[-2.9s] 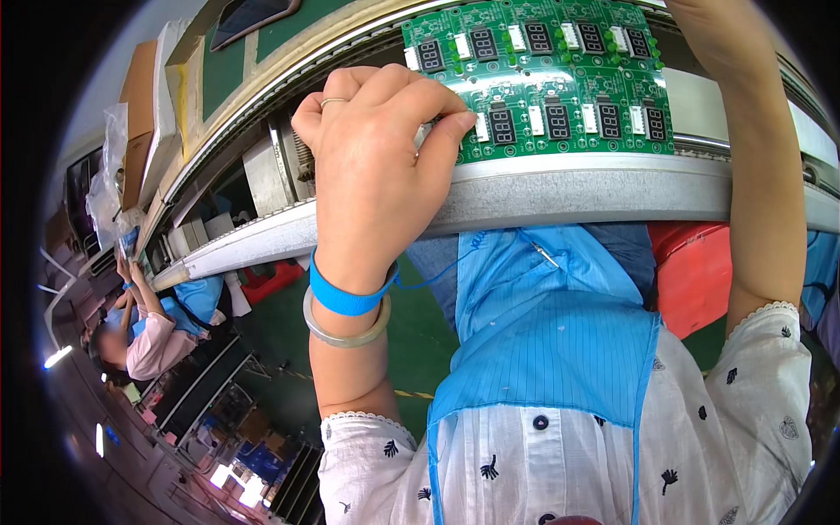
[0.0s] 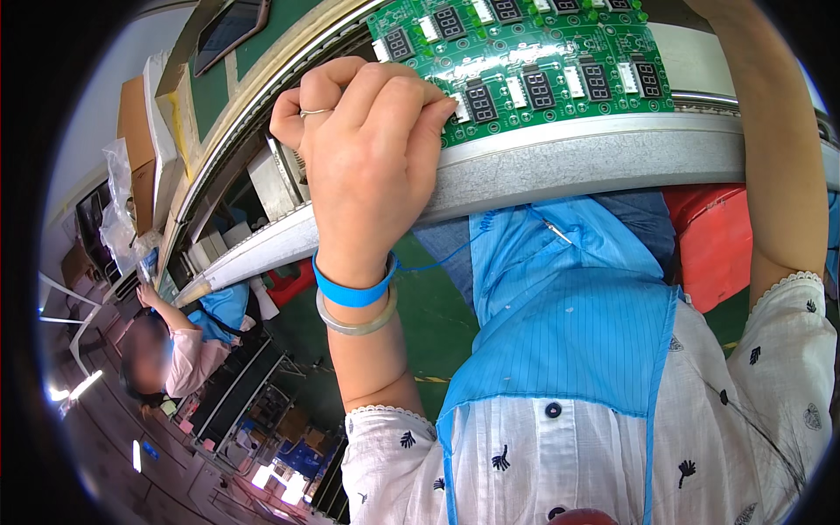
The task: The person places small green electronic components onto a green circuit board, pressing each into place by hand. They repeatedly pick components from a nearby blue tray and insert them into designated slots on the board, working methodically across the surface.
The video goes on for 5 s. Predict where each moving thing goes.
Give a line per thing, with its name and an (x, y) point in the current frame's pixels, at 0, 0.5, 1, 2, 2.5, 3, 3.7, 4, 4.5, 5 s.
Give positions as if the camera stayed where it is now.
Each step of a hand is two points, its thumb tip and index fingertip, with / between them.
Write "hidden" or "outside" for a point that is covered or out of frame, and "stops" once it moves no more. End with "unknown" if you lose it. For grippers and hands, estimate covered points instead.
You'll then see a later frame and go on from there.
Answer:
small green LED component: hidden hidden hidden outside (557, 68) (517, 87) (516, 98) (516, 101) (531, 94) (536, 98)
left hand: (445, 103)/(434, 104) (451, 108)/(444, 106) (466, 111)/(456, 113) (423, 99)/(410, 78) (433, 96)/(421, 74) stops

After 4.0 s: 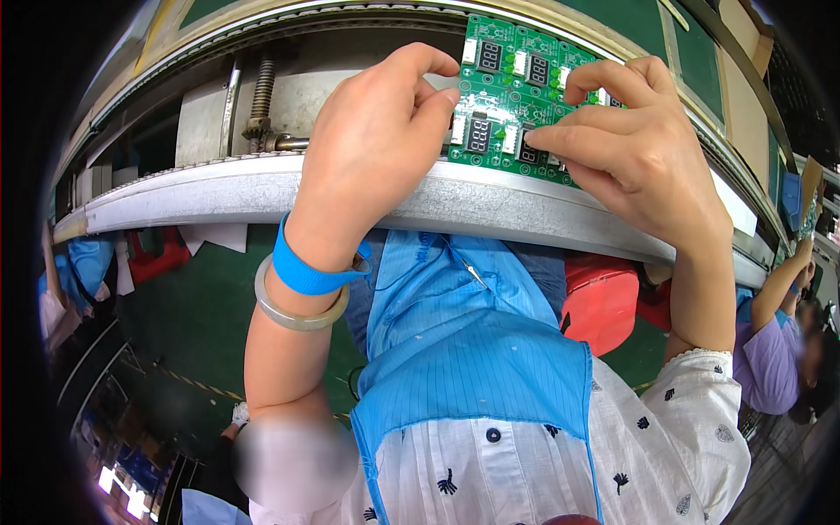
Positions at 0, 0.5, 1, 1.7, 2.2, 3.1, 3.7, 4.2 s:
small green LED component: (525, 138) (540, 138) (542, 143) (547, 143) (549, 142) (549, 144) (550, 143) hidden
left hand: (448, 97)/(445, 69) (449, 97)/(444, 71) (449, 96)/(446, 72) (450, 96)/(447, 71) (450, 97)/(446, 70) (450, 97)/(447, 69) (451, 95)/(447, 73) (451, 68)/(443, 37)
right hand: (574, 156)/(542, 133) (575, 152)/(557, 135) (568, 151)/(561, 137) (569, 147)/(565, 137) (568, 146)/(566, 134) (571, 149)/(565, 134) (573, 150)/(565, 135) (638, 33)/(633, 19)

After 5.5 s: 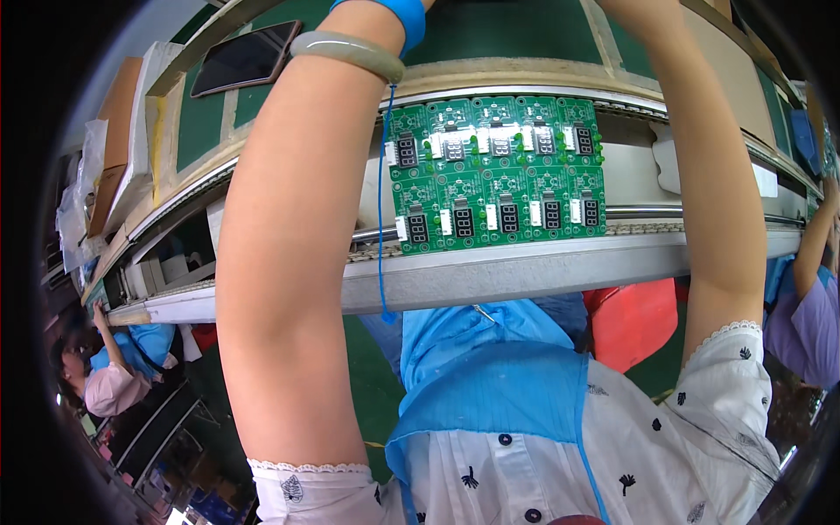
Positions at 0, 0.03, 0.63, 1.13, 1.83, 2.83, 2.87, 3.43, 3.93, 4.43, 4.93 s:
small green LED component: hidden hidden (629, 120) (620, 152) (601, 179) (577, 201) (577, 202) (577, 201) (575, 201) (573, 200) hidden
small green LED component: hidden hidden hidden (492, 138) (511, 178) (512, 203) (511, 202) (505, 201) (504, 200) (507, 199) (521, 200)
left hand: outside outside outside (479, 153)/(486, 124) (495, 191)/(503, 165) (484, 212)/(495, 190) (484, 212)/(495, 190) (485, 204)/(494, 189) (489, 206)/(499, 187) (482, 211)/(495, 185) (508, 207)/(520, 171)
right hand: outside outside (639, 123)/(622, 100) (626, 160)/(613, 134) (607, 185)/(602, 168) (590, 206)/(592, 195) (590, 206)/(591, 196) (588, 203)/(591, 194) (587, 202)/(591, 197) (586, 203)/(593, 196) (622, 160)/(628, 153)

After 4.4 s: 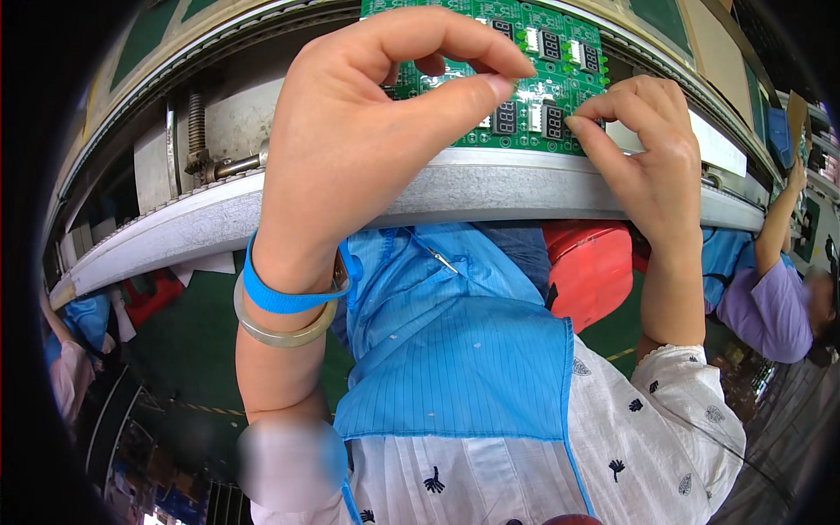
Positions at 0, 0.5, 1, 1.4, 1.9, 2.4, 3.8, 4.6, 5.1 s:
small green LED component: (514, 81) (525, 92) (523, 102) (520, 106) (521, 107) (520, 106) (524, 110) hidden hidden
left hand: (480, 92)/(500, 64) (508, 98)/(528, 60) (499, 101)/(528, 73) (492, 104)/(519, 81) (496, 104)/(519, 79) (500, 103)/(509, 79) (509, 106)/(525, 81) outside outside
right hand: (582, 124)/(592, 116) (619, 89)/(623, 86) (624, 90)/(627, 85) (626, 92)/(629, 89) (634, 92)/(639, 93) (633, 91)/(639, 94) (648, 95)/(648, 95) outside unknown

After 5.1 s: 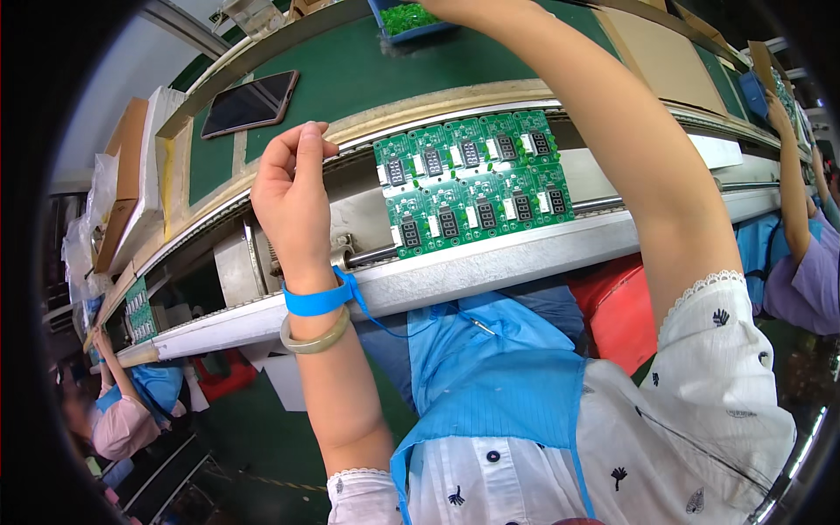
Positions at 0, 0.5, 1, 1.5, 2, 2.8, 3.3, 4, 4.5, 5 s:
green circuit board panel: (475, 185) (475, 185) (475, 185) (475, 185) (475, 185) (475, 185) (467, 191) (617, 167) (753, 172) (791, 161)
small green LED component: hidden (579, 123) (583, 158) (567, 190) (566, 192) (565, 192) hidden hidden hidden hidden
left hand: (311, 127)/(319, 125) (311, 134)/(320, 129) (313, 135)/(321, 130) (316, 136)/(324, 128) (317, 134)/(324, 128) (317, 134)/(325, 129) (310, 135)/(320, 130) (280, 147)/(294, 140) (284, 146)/(299, 140) (379, 200)/(377, 196)
right hand: outside (583, 125)/(567, 108) (587, 162)/(576, 146) (579, 194)/(566, 172) (581, 191)/(559, 168) (579, 188)/(556, 164) (465, 232)/(463, 219) (461, 220)/(492, 202) (671, 140)/(681, 153) (665, 139)/(669, 153)

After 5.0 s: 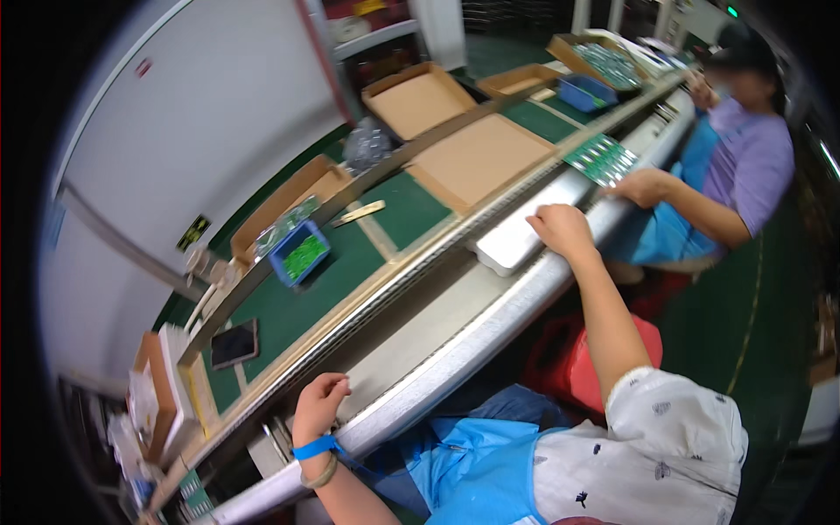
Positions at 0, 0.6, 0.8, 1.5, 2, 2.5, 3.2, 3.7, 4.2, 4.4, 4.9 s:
green circuit board panel: (196, 495) (196, 495) (196, 495) (196, 489) (203, 479) (259, 446) (394, 337) stops
blue tray of green components: (299, 253) (299, 253) (299, 253) (299, 253) (299, 253) (299, 253) (299, 253) (322, 246) (324, 253) (324, 253) (352, 246)
left hand: (344, 383)/(345, 381) (363, 362)/(359, 362) (332, 356)/(329, 358) (219, 474)/(212, 476) (237, 459)/(229, 467) (325, 409)/(299, 410) (428, 312)/(396, 282) (309, 265)/(298, 261) (324, 268)/(299, 258) (324, 269)/(308, 256) (337, 255)/(331, 246)
right hand: (528, 220)/(543, 225) (542, 201)/(556, 204) (545, 195)/(557, 200) (550, 207)/(563, 201) (556, 206)/(568, 204) (556, 206)/(566, 203) (549, 206)/(548, 202) (391, 241)/(387, 236) (347, 250)/(343, 251) (341, 252)/(337, 253) (355, 238)/(354, 231)

